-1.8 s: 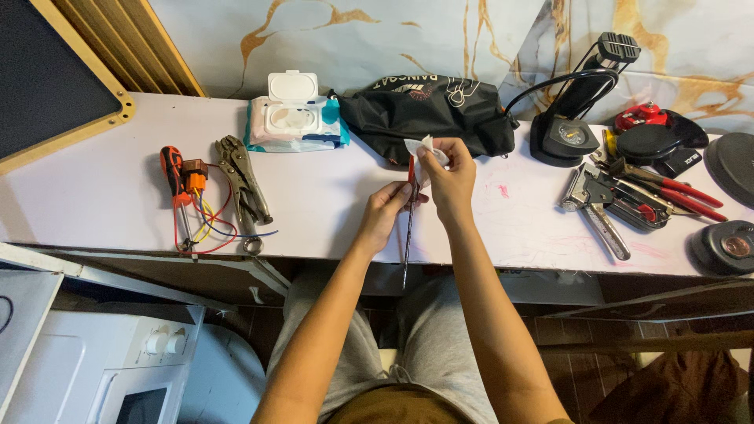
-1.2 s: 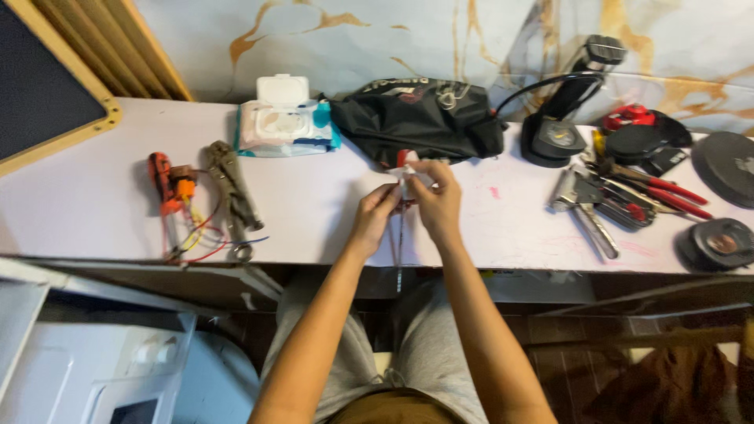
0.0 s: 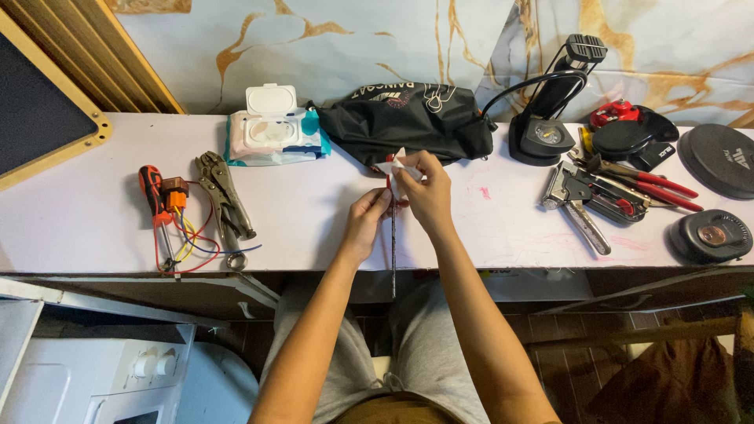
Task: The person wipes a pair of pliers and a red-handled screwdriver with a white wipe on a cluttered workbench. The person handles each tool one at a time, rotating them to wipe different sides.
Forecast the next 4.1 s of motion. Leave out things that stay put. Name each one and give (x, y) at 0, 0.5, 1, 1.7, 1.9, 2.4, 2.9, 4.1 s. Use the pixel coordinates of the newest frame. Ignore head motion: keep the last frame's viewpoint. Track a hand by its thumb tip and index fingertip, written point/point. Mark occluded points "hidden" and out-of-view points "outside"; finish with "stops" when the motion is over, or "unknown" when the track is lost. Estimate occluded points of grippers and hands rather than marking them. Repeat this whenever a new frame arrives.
crumpled white wipe: (397, 167) (396, 163) (392, 169) (396, 177) (402, 161) (396, 176) (396, 181) (398, 183)
right hand: (397, 168)/(400, 164) (396, 163)/(400, 157) (393, 170)/(398, 163) (398, 178)/(401, 170) (402, 159)/(405, 153) (398, 176)/(397, 172) (399, 180)/(400, 171) (397, 187)/(400, 174)

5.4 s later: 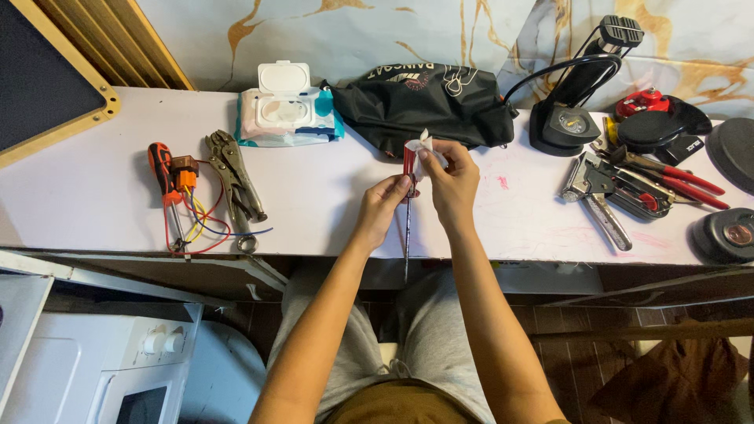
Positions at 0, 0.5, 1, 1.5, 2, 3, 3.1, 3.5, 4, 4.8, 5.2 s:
crumpled white wipe: (421, 150) (416, 168) (420, 163) (419, 174) (420, 174) (420, 184) (421, 183) (422, 178) (420, 185) (417, 188) (420, 176)
right hand: (422, 152)/(426, 147) (419, 168)/(422, 163) (421, 163)/(419, 160) (420, 176)/(418, 174) (420, 177)/(418, 175) (419, 180)/(419, 181) (421, 179)/(420, 180) (421, 172)/(419, 175) (421, 176)/(420, 179) (421, 177)/(417, 178) (423, 165)/(417, 166)

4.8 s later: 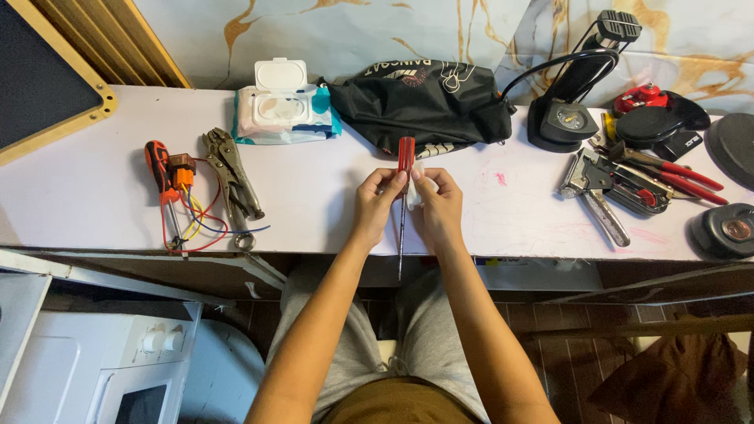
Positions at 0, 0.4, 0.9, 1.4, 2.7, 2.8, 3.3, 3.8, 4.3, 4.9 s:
crumpled white wipe: (415, 185) (417, 174) (417, 175) (412, 186) (423, 162) (424, 158) (416, 178) (416, 180) (416, 177) (414, 168)
right hand: (418, 174)/(415, 175) (421, 162)/(415, 163) (419, 167)/(415, 169) (416, 174)/(413, 177) (424, 158)/(423, 155) (426, 156)/(424, 152) (415, 177)/(415, 177) (416, 174)/(414, 176) (416, 170)/(416, 174) (411, 162)/(418, 167)

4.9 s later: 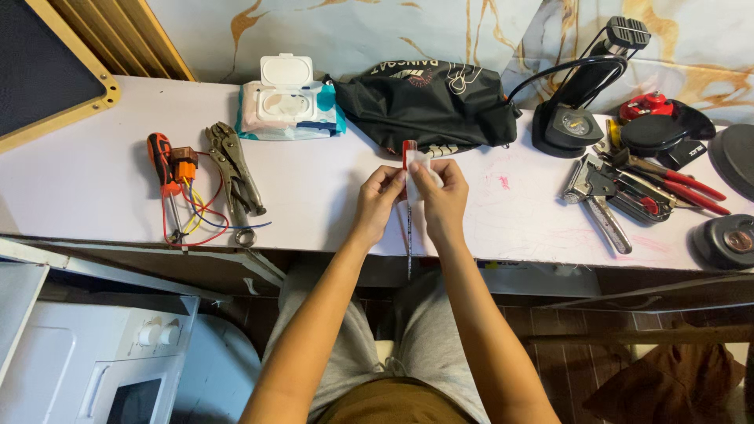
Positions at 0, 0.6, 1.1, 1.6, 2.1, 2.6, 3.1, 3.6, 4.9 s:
crumpled white wipe: (418, 171) (416, 167) (416, 162) (410, 181) (416, 156) (412, 178) (416, 153) (415, 171) (413, 181)
right hand: (416, 165)/(422, 170) (412, 161)/(418, 167) (413, 153)/(419, 163) (411, 173)/(415, 182) (418, 148)/(422, 160) (413, 171)/(417, 179) (416, 145)/(421, 156) (416, 165)/(419, 174) (413, 177)/(416, 185)

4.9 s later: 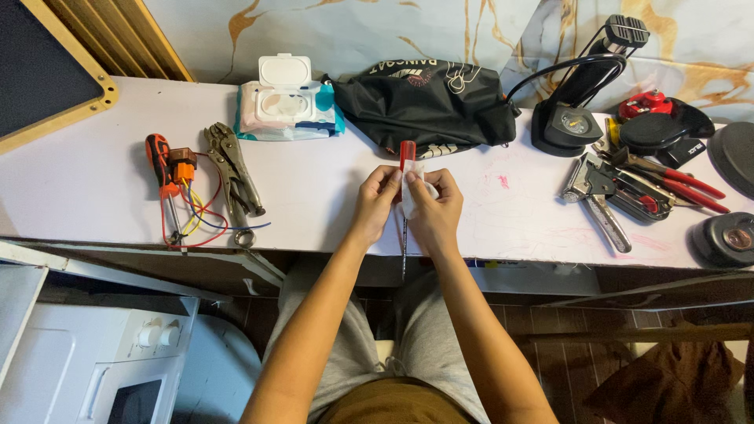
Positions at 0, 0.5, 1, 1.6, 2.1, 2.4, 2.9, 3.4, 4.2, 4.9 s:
crumpled white wipe: (412, 180) (420, 180) (418, 158) (418, 177) (416, 196) (415, 196) stops
right hand: (412, 176)/(415, 184) (418, 170)/(421, 179) (418, 154)/(420, 161) (415, 174)/(418, 181) (417, 182)/(417, 187) stops

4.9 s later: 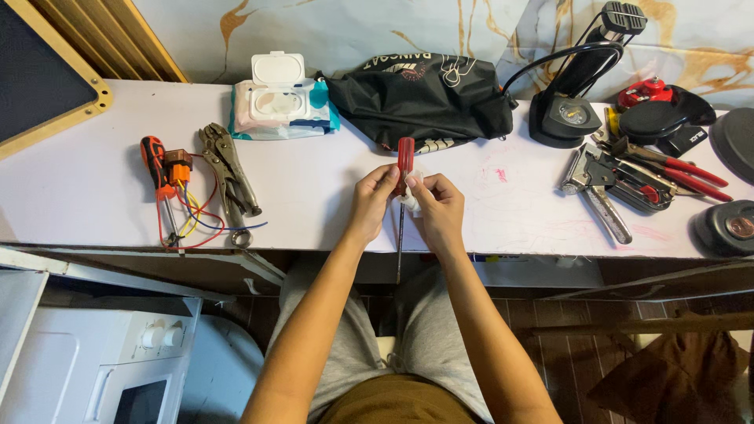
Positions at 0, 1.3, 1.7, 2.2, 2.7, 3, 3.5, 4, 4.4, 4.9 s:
red-handled long screwdriver: (402, 192) (402, 194) (401, 194) (403, 193) (415, 191) (420, 186) (436, 180) (422, 181) (417, 182) (435, 188)
crumpled white wipe: (411, 197) (412, 197) (412, 197) (415, 197) (428, 177) (433, 174) (455, 172) (436, 189) (439, 195) (488, 157)
left hand: (395, 169)/(408, 169) (395, 170)/(406, 169) (400, 172)/(404, 170) (405, 171)/(409, 171) (417, 174)/(420, 170) (419, 175)/(421, 166) (437, 185)/(435, 166) (420, 170)/(422, 157) (414, 169)/(414, 154) (440, 187)/(436, 167)
right hand: (413, 180)/(413, 188) (413, 181)/(415, 190) (412, 182)/(415, 190) (416, 178)/(419, 186) (433, 163)/(435, 174) (439, 158)/(438, 166) (471, 156)/(468, 158) (438, 175)/(440, 174) (432, 199)/(439, 165) (491, 155)/(505, 141)

